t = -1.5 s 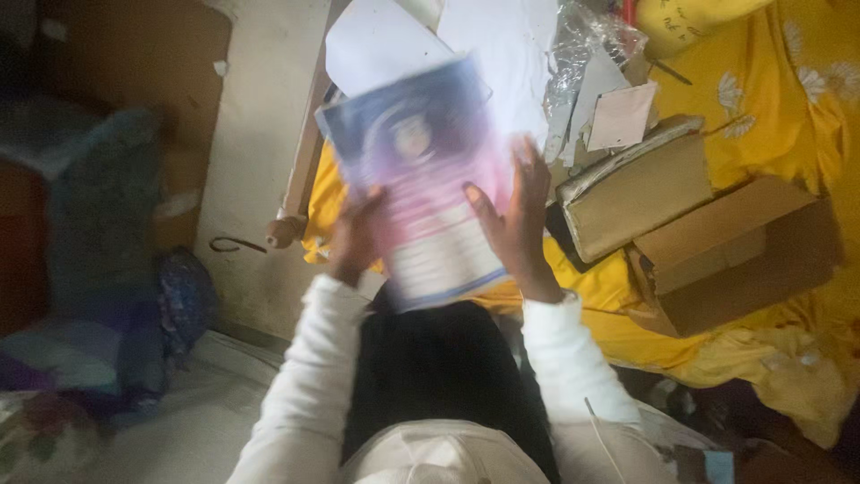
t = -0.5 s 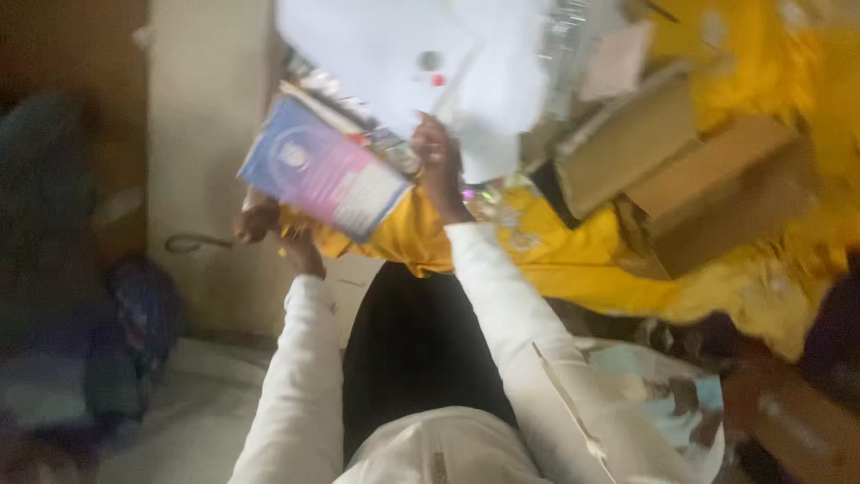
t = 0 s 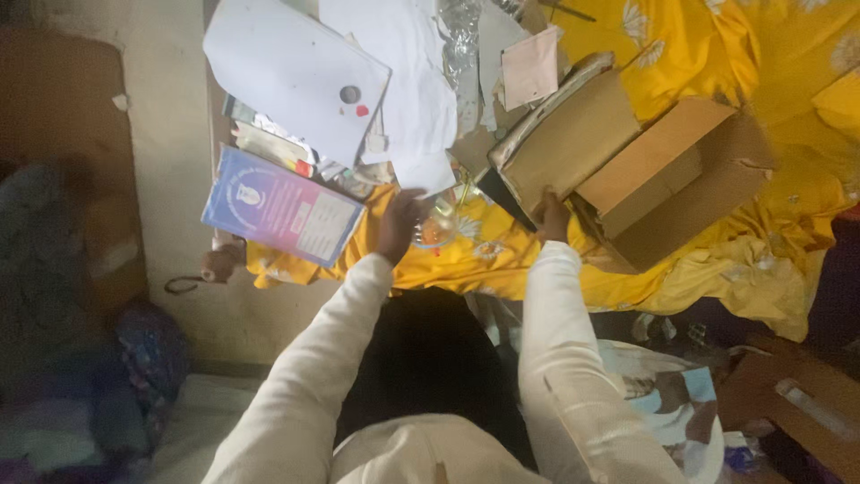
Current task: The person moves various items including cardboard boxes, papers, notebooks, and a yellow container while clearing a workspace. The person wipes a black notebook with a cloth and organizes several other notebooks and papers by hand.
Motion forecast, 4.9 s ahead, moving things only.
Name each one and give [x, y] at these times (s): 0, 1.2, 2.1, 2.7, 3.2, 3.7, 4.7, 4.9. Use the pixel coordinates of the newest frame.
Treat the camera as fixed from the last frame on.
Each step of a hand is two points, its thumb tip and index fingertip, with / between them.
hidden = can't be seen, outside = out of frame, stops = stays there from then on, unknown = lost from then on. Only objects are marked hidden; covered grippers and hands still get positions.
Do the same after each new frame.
blue and pink exercise book: [282, 206] [282, 206] [282, 206] [282, 206] [282, 206] [297, 209] [320, 167] [304, 202]
worn brown paper-covered book: [566, 138] [342, 174] [303, 216] [296, 236] [341, 342] [248, 366] [245, 237] [225, 240]
left hand: [417, 207]/[423, 195] [245, 219]/[300, 182] [293, 243]/[293, 238] [292, 263]/[285, 256] [343, 357]/[334, 324] [262, 396]/[248, 385] [257, 263]/[271, 240] [252, 279]/[271, 254]
right hand: [552, 177]/[553, 188] [443, 224]/[438, 185] [366, 213]/[363, 177] [356, 236]/[351, 203] [349, 298]/[341, 288] [337, 215]/[340, 187] [337, 196]/[346, 181] [322, 207]/[323, 194]

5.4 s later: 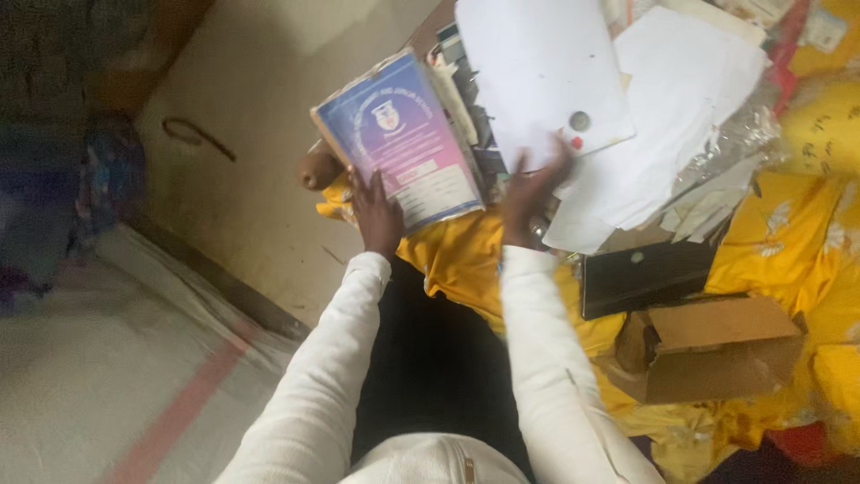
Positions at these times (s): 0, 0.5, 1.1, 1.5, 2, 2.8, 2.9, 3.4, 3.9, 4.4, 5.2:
blue and pink exercise book: [399, 142] [381, 125] [381, 125] [381, 125] [381, 125] [381, 125] [381, 125] [381, 125] [381, 125] hidden hidden
printed white worksheet booklet: [544, 74] [575, 58] outside [748, 163] [855, 209] [841, 206] [841, 214] [649, 177] [489, 171] [393, 134] [390, 128]
left hand: [395, 203]/[379, 169] [515, 108]/[509, 71] [534, 136]/[546, 135] [560, 155]/[566, 127] [645, 120]/[632, 74] [716, 200]/[739, 127] [701, 203]/[730, 137] [502, 167]/[503, 153] [373, 175]/[383, 171] [371, 188]/[355, 169] [367, 192]/[348, 165]
right hand: [523, 147]/[554, 139] [579, 39]/[629, 10] [715, 246]/[722, 224] [668, 216]/[683, 211] [721, 240]/[739, 234] [766, 252]/[788, 247] [769, 253]/[788, 247] [651, 210]/[650, 202] [543, 183]/[543, 181] [452, 147]/[461, 126] [460, 150]/[467, 125]

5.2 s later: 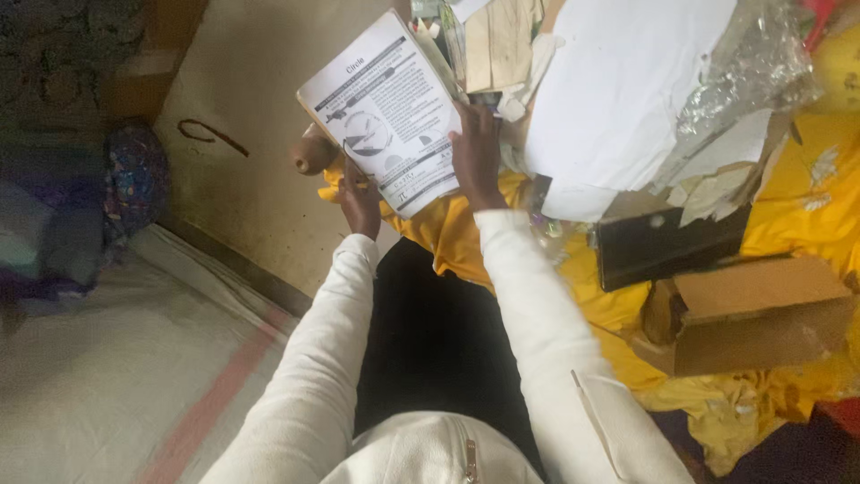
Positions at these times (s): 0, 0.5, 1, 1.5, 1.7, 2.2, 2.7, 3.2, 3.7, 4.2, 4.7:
printed white worksheet booklet: [386, 116] [407, 107] stops
black notebook with elastic band: [669, 245] [662, 229] [695, 232] [832, 265] outside [609, 102] [597, 114] [562, 156] [686, 161] [826, 184] [712, 155]
left hand: [371, 185]/[348, 160] [454, 240]/[454, 250] [525, 238]/[522, 240] [573, 220]/[574, 215] [632, 196]/[628, 200] [549, 64]/[551, 69] [575, 152]/[559, 126] [551, 192]/[535, 146] [617, 164]/[587, 88] [819, 235]/[840, 111] [585, 177]/[569, 129]
right hand: [456, 131]/[460, 103] [656, 253]/[646, 267] [685, 273]/[668, 264] [787, 340]/[796, 345] outside [806, 208]/[785, 187] [617, 168]/[675, 118] [642, 115]/[687, 83] [710, 217]/[710, 190] [803, 259]/outside [722, 231]/[741, 227]

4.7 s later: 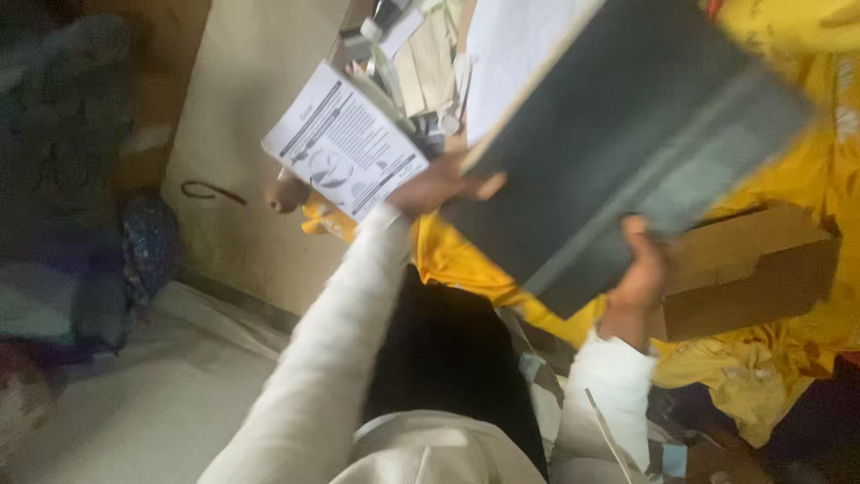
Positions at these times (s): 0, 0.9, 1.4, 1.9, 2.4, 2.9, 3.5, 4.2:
black notebook with elastic band: [625, 151] [376, 195] [469, 189] [476, 161] [450, 134] [490, 165] [468, 149] [452, 149]
white wiping tissue: hidden [579, 144] [493, 138] [476, 145] [502, 172] [571, 140] [475, 217] [455, 182]
left hand: [492, 190]/[482, 147] [357, 273]/[343, 247] [436, 265]/[432, 222] [446, 254]/[435, 206] [440, 237]/[425, 201] [416, 227]/[402, 197] [468, 219]/[485, 215] [453, 235]/[468, 234]
right hand: [630, 222]/[656, 214] [550, 172]/[564, 140] [435, 219]/[441, 163] [429, 210]/[450, 155] [449, 240]/[469, 186] [585, 112]/[578, 106] [454, 244]/[491, 215] [451, 214]/[464, 177]

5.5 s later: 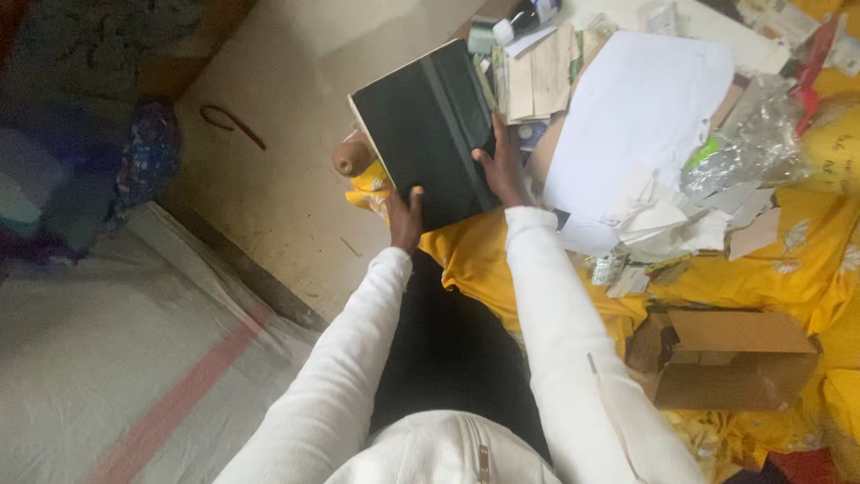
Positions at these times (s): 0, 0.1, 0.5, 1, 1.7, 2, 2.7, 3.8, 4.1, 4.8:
white paper sheets with brown envelope: [638, 124] [638, 124] [638, 124] [638, 124] [644, 127] [719, 228] [712, 264] stops
white and blue radiology envelope: [685, 21] [685, 21] [685, 21] [685, 21] [685, 21] [685, 21] [765, 67] [729, 201] [694, 187] [726, 190]
left hand: [412, 190]/[398, 187] [420, 189]/[393, 182] [424, 197]/[393, 183] [426, 200]/[392, 186] [512, 197]/[518, 178] [585, 190]/[590, 162] [604, 192]/[612, 161] [572, 210]/[582, 202] [573, 227]/[569, 207] [420, 194]/[388, 181]
right hand: [466, 148]/[497, 109] [470, 149]/[497, 112] [472, 151]/[495, 111] [472, 148]/[496, 108] [665, 156]/[728, 143] [762, 248]/[798, 254] [797, 100]/[822, 96] [617, 265]/[615, 258] [705, 235]/[719, 244] [703, 243]/[695, 217]

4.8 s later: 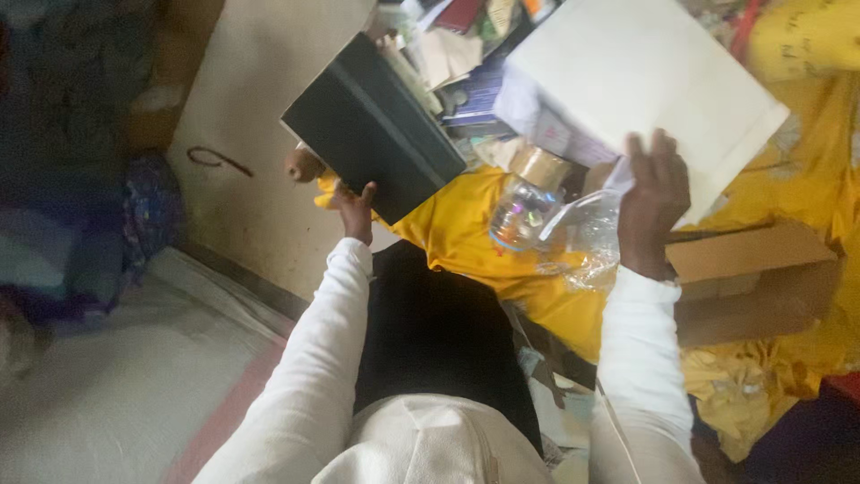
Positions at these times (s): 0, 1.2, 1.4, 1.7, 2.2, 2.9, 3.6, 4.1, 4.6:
black notebook with elastic band: [374, 128] [388, 130] [348, 193] [324, 265] [397, 227] [388, 129] [394, 108] stops
white and blue radiology envelope: [648, 101] [749, 134] [674, 73] [417, 92] [346, 41] stops
crumpled paper with pink writing: [537, 118] [537, 118] [537, 118] [537, 118] [537, 118] [537, 118] [537, 118] [575, 142] [741, 168]
left hand: [372, 183]/[338, 177] [362, 180]/[365, 177] [322, 245]/[328, 241] [297, 319]/[304, 316] [358, 265]/[358, 242] [368, 173]/[359, 154] [417, 194]/[400, 161] [532, 177]/[541, 147] [595, 130]/[609, 103]
right hand: [648, 167]/[635, 141] [810, 233]/[802, 230] [699, 182]/[735, 177] [492, 132]/[492, 107] [470, 138]/[473, 132] [429, 138]/[458, 103] [539, 133]/[533, 129] [643, 138]/[666, 100] [802, 171]/outside

